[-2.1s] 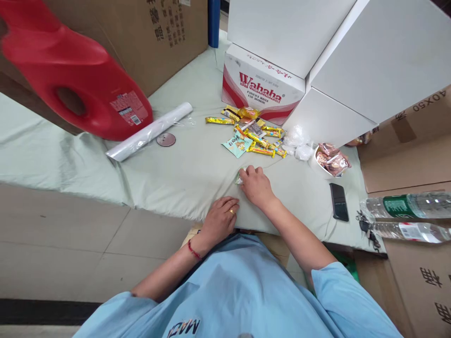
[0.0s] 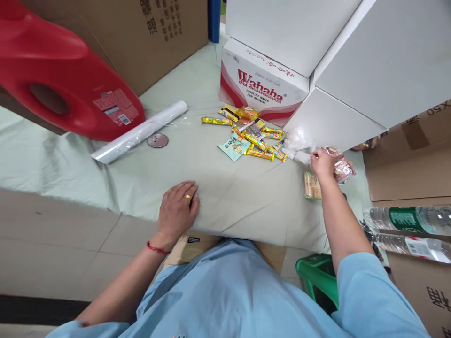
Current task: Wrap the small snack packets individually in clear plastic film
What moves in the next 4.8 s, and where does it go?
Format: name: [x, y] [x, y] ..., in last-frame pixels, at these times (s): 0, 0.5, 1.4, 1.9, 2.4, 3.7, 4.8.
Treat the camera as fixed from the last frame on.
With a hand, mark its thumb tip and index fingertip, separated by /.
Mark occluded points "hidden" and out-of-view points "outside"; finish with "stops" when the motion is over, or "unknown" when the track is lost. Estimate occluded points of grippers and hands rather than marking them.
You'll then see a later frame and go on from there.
clear plastic film sheet: [304, 156] [291, 175] [265, 200] [298, 209] [255, 210] [260, 206] [254, 216]
left hand: [198, 196]/[201, 187] [212, 202]/[216, 200] [242, 197]/[238, 206] [288, 188]/[281, 192] [250, 202]/[245, 205] [241, 210]/[243, 205] [245, 217]/[239, 216]
right hand: [313, 156]/[310, 156] [299, 180]/[303, 180] [303, 204]/[304, 199] [305, 223]/[304, 221] [268, 218]/[269, 220] [276, 204]/[276, 210] [273, 207]/[273, 207]

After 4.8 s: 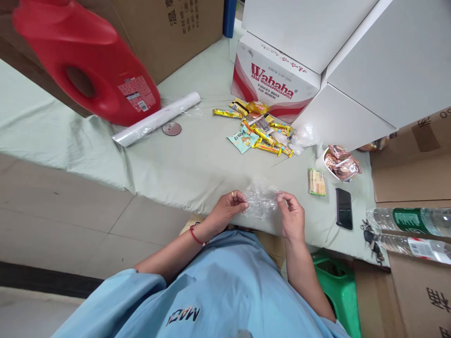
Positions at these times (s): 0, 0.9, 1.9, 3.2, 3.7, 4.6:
clear plastic film sheet: [261, 202] [255, 190] [267, 200] [269, 196] [270, 196] [264, 188]
left hand: [252, 204]/[245, 204] [223, 204]/[222, 193] [242, 175]/[237, 184] [239, 201]/[234, 190] [240, 197]/[235, 197] [259, 191]/[253, 193]
right hand: [279, 197]/[278, 199] [285, 196]/[292, 184] [299, 200]/[301, 199] [257, 201]/[255, 203] [251, 206]/[248, 205] [284, 185]/[286, 191]

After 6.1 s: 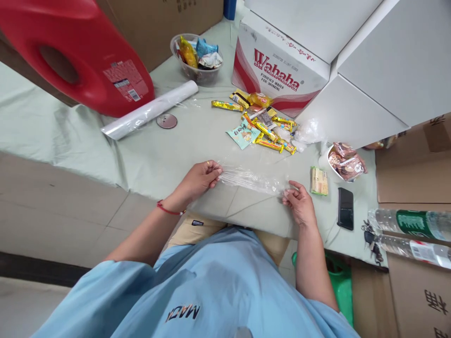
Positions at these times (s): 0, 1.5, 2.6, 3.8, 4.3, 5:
clear plastic film sheet: [252, 181] [254, 185] [257, 186] [263, 185] [263, 188] [258, 192]
left hand: [227, 171]/[222, 172] [224, 182]/[219, 192] [242, 169]/[239, 161] [250, 172]/[254, 158] [251, 174]/[252, 159] [243, 176]/[249, 163]
right hand: [284, 191]/[289, 182] [282, 194]/[285, 185] [281, 202]/[282, 192] unknown

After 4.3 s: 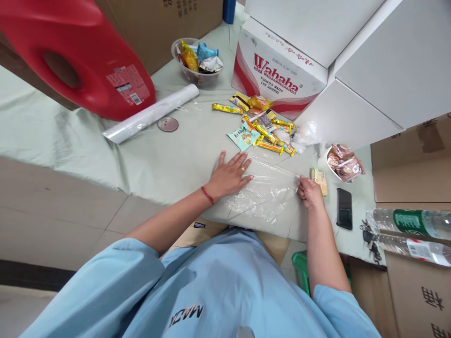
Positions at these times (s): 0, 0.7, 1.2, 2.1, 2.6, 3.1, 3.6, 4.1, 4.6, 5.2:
mint green snack packet: [243, 136] [238, 138] [271, 154] [257, 192] [283, 186] [259, 182] [261, 183] [261, 181] [261, 185] [261, 185]
dark brown and white snack packet: [263, 120] [263, 120] [263, 120] [263, 120] [263, 120] [263, 120] [263, 120] [263, 120] [261, 117] [272, 164]
left hand: [252, 176]/[253, 161] [244, 178]/[249, 165] [246, 176]/[250, 162] [236, 185]/[238, 167] [235, 188]/[243, 176] [245, 178]/[251, 171] [244, 178]/[249, 161] [242, 179]/[243, 161] stops
right hand: [298, 174]/[300, 183] [251, 141]/[241, 134] [274, 136]/[271, 139] [254, 206]/[252, 185] [276, 194]/[279, 179] [258, 193]/[261, 171] [266, 193]/[272, 175] [259, 190]/[260, 177] [262, 122]/[266, 120] [274, 163]/[273, 153]

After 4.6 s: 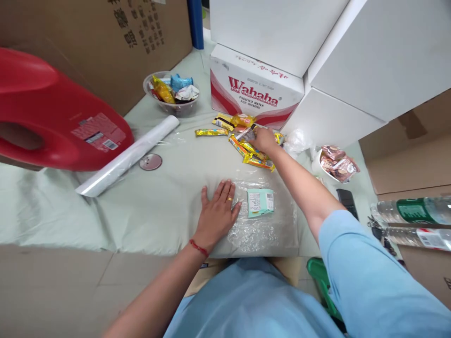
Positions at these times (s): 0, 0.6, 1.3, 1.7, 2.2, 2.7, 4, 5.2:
clear plastic film sheet: [262, 214] [262, 214] [262, 214] [262, 214] [262, 214] [260, 210] [258, 197] [261, 200]
dark brown and white snack packet: [247, 134] [269, 183] [266, 193] [256, 204] [261, 204] stops
yellow snack stick packet: [259, 163] [259, 163] [259, 163] [259, 163] [259, 163] [259, 163] [259, 163] [256, 175]
left hand: [239, 203]/[238, 184] [239, 202]/[238, 185] [240, 202]/[239, 185] [239, 202]/[238, 183] [236, 202]/[234, 182] [222, 214]/[237, 205] [217, 189]/[216, 190] [251, 212]/[259, 199]
right hand: [249, 139]/[254, 135] [270, 182]/[266, 170] [260, 203]/[259, 183] [252, 219]/[247, 198] [260, 221]/[259, 191] [284, 244]/[278, 234] [291, 191]/[288, 189] [257, 183]/[256, 178]

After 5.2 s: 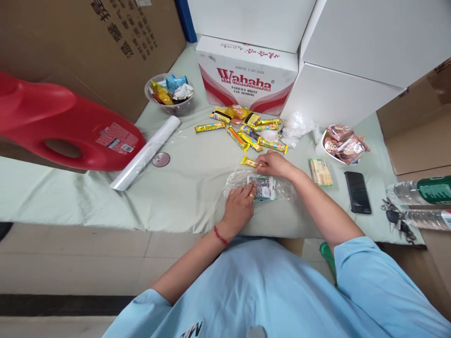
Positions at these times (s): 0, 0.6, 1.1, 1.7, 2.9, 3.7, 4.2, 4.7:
clear plastic film sheet: [261, 187] [244, 184] [260, 190] stops
left hand: [249, 199]/[257, 186] [250, 197]/[255, 192] [223, 185]/[229, 179] [225, 186]/[225, 187] [224, 185]/[224, 188] [227, 186]/[227, 187] [223, 185]/[221, 184] [220, 178]/[223, 173]
right hand: [255, 171]/[255, 166] [255, 188]/[256, 191] [258, 201]/[245, 196] [260, 201]/[246, 199] stops

